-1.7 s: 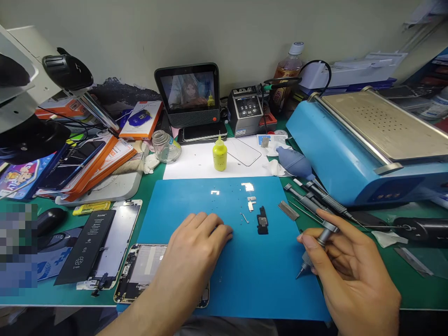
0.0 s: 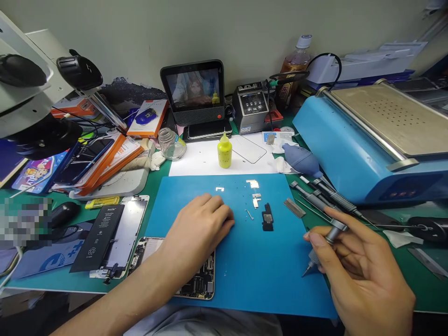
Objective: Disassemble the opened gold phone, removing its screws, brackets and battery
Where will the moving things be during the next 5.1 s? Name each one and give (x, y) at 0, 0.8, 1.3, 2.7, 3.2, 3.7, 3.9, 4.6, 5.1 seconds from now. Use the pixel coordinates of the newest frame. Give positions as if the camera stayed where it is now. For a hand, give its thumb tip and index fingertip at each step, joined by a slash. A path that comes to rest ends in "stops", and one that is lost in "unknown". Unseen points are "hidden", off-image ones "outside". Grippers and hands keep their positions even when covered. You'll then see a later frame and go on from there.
gray precision screwdriver: (324, 247) (322, 246) (321, 246) (251, 243) (216, 234) (217, 231) (218, 231) (211, 233) (210, 233)
left hand: (228, 218)/(224, 220) (218, 207)/(221, 210) (210, 211)/(214, 215) (164, 296)/(164, 252) (199, 290)/(196, 247) (196, 288)/(195, 247) (196, 287)/(196, 246) (198, 286)/(195, 246) (199, 283)/(195, 247)
right hand: (310, 230)/(325, 207) (306, 229)/(325, 206) (306, 231)/(324, 206) (244, 235)/(265, 208) (218, 236)/(212, 210) (217, 233)/(208, 210) (218, 233)/(208, 210) (214, 234)/(195, 216) (216, 238)/(197, 215)

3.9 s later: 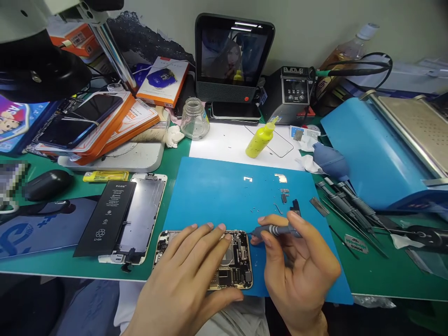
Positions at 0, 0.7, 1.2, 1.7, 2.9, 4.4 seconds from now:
gray precision screwdriver: (274, 231) (271, 232) (266, 232) (269, 231) (279, 233) (270, 240)
left hand: (243, 283)/(232, 239) (239, 280)/(230, 238) (239, 277)/(229, 240) (243, 285)/(230, 238) (198, 190)/(198, 197) unknown
right hand: (260, 229)/(277, 209) (256, 230)/(273, 216) (256, 233)/(271, 215) (262, 236)/(277, 212) (262, 233)/(297, 212) (261, 239)/(271, 218)

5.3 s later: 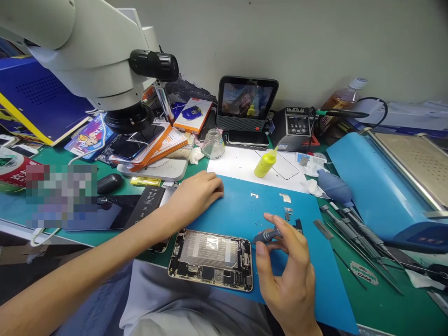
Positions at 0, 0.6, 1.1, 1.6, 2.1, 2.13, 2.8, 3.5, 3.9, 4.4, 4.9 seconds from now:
gray precision screwdriver: (267, 236) (268, 238) (269, 237) (267, 238) (275, 241) (274, 242) (262, 242) (266, 243) (259, 246) (264, 245) (272, 244)
right hand: (259, 241)/(274, 216) (260, 240)/(274, 217) (259, 240)/(275, 216) (269, 243)/(275, 216) (265, 243)/(284, 219) (265, 244)/(284, 220) (254, 245)/(263, 226) (256, 242)/(268, 228) (256, 249)/(257, 228) (260, 248)/(269, 228) (268, 247)/(281, 227)

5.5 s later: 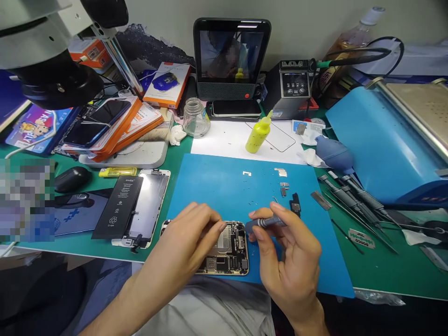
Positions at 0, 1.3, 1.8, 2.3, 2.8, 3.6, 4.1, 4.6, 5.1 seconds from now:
gray precision screwdriver: (263, 223) (256, 225) (275, 216) (279, 217) (277, 229) (249, 240) (252, 235) stops
left hand: (218, 217)/(217, 237) (226, 226)/(224, 233) (216, 205)/(216, 207) (219, 197)/(218, 194) (233, 234)/(236, 241) (204, 212)/(203, 233) (196, 180)/(196, 182) (217, 201)/(217, 191) (204, 196)/(209, 195)
right hand: (256, 227)/(270, 204) (252, 228)/(261, 203) (267, 220)/(286, 191) (270, 220)/(289, 191) (269, 230)/(293, 202) (242, 233)/(244, 235) (253, 238)/(245, 228) (246, 235)/(250, 218) (259, 241)/(256, 217)

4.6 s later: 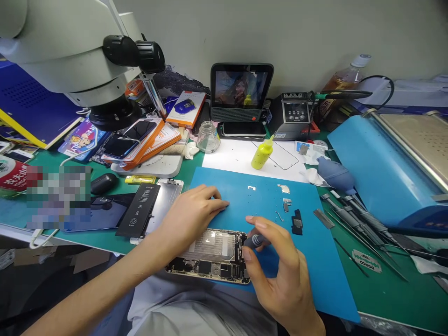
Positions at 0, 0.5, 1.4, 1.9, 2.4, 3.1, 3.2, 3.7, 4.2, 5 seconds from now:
left hand: (223, 212)/(223, 203) (212, 206)/(216, 205) (230, 240)/(234, 248) (230, 240)/(235, 247) (230, 240)/(235, 247) (225, 211)/(221, 202) (225, 212)/(222, 202) (218, 198)/(214, 199) (218, 222)/(209, 246) (229, 240)/(232, 245)
right hand: (248, 243)/(250, 226) (259, 249)/(255, 224) (257, 241)/(268, 216) (250, 242)/(264, 222) (255, 242)/(268, 221) (254, 242)/(267, 221) (252, 241)/(267, 220) (254, 241)/(269, 220) (254, 242)/(266, 224) (254, 245)/(261, 223)

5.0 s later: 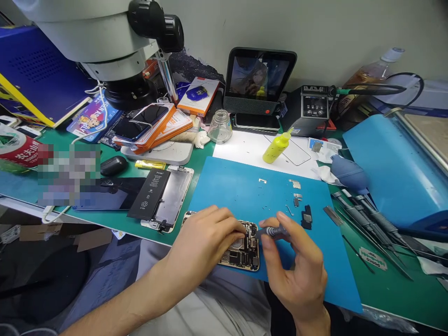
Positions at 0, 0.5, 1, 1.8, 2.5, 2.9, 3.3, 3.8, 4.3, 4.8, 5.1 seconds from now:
gray precision screwdriver: (270, 231) (293, 230) (308, 225) (305, 224) (306, 225) (306, 224) (307, 225) (306, 224) (304, 223) (298, 224) (284, 224)
left hand: (240, 229)/(242, 235) (240, 225)/(240, 232) (223, 170)/(220, 161) (225, 177)/(222, 168) (232, 208)/(230, 199) (234, 205)/(232, 195) (230, 182)/(227, 171) (226, 175)/(222, 167) (225, 174)/(221, 166) (251, 226)/(245, 226) (252, 231)/(246, 233)
right hand: (268, 236)/(284, 213) (292, 231)/(315, 210) (308, 226)/(326, 207) (306, 225)/(324, 205) (310, 225)/(327, 207) (310, 225)/(327, 206) (310, 223)/(325, 205) (309, 224)/(327, 205) (307, 222)/(323, 203) (299, 224)/(313, 202) (284, 226)/(291, 203)

